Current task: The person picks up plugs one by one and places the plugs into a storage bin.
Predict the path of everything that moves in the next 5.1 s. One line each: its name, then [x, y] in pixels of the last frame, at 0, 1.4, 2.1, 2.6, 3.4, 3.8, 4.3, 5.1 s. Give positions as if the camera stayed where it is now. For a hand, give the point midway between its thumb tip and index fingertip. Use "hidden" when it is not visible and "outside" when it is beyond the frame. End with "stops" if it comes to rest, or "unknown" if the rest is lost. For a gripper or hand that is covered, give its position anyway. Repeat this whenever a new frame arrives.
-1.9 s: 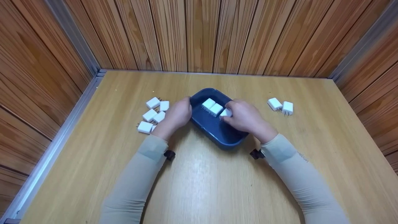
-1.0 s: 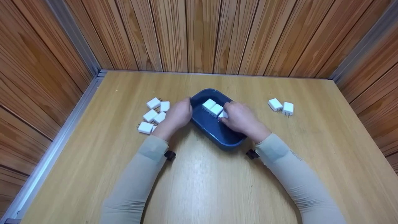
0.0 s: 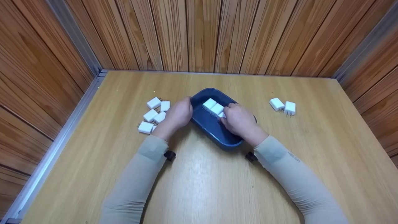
right hand: [226, 116] [227, 118] [246, 95] [269, 88] [280, 92] [285, 96] [286, 98] [287, 105]

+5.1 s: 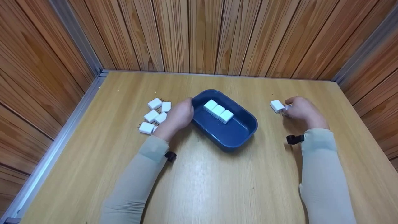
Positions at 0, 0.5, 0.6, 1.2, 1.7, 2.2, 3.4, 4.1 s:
white plug adapter: [287, 109] [288, 109] [288, 109] [288, 108] [289, 106] [288, 101] [274, 96] [265, 96]
right hand: [287, 108] [289, 109] [289, 109] [289, 109] [292, 106] [289, 101] [272, 95] [262, 96]

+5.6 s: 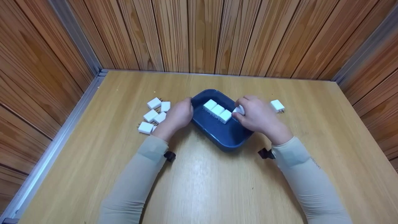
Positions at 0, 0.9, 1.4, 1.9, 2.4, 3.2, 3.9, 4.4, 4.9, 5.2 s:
white plug adapter: [239, 111] [230, 118] [228, 120] hidden hidden hidden hidden hidden [234, 122] [234, 122]
right hand: [237, 111] [231, 119] [231, 120] [231, 119] [231, 121] [232, 121] [233, 120] [230, 116] [240, 101] [247, 97]

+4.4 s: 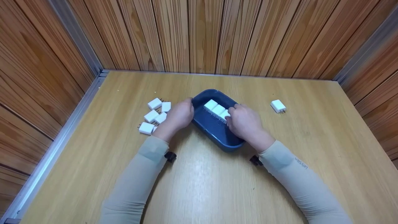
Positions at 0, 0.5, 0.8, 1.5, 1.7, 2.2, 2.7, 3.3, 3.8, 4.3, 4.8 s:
right hand: [231, 116] [241, 102] [248, 97] [266, 88] [268, 89] [271, 95] [272, 99] [273, 104] [274, 105] stops

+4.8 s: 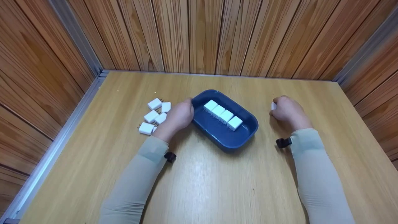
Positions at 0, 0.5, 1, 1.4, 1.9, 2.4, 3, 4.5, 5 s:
white plug adapter: [274, 106] [273, 106] [273, 106] [273, 102] [272, 97] [269, 94] [265, 93] [245, 106] [239, 114]
right hand: [276, 107] [274, 107] [273, 108] [272, 103] [271, 96] [267, 93] [264, 92] [242, 106] [238, 115]

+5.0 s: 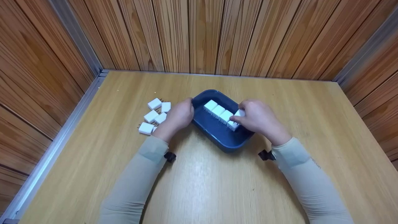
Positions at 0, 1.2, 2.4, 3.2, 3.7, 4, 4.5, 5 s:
white plug adapter: [239, 114] hidden hidden hidden [240, 128] stops
right hand: [238, 115] [238, 125] [239, 127] [238, 125] [240, 112] [244, 105] [248, 106] [249, 109]

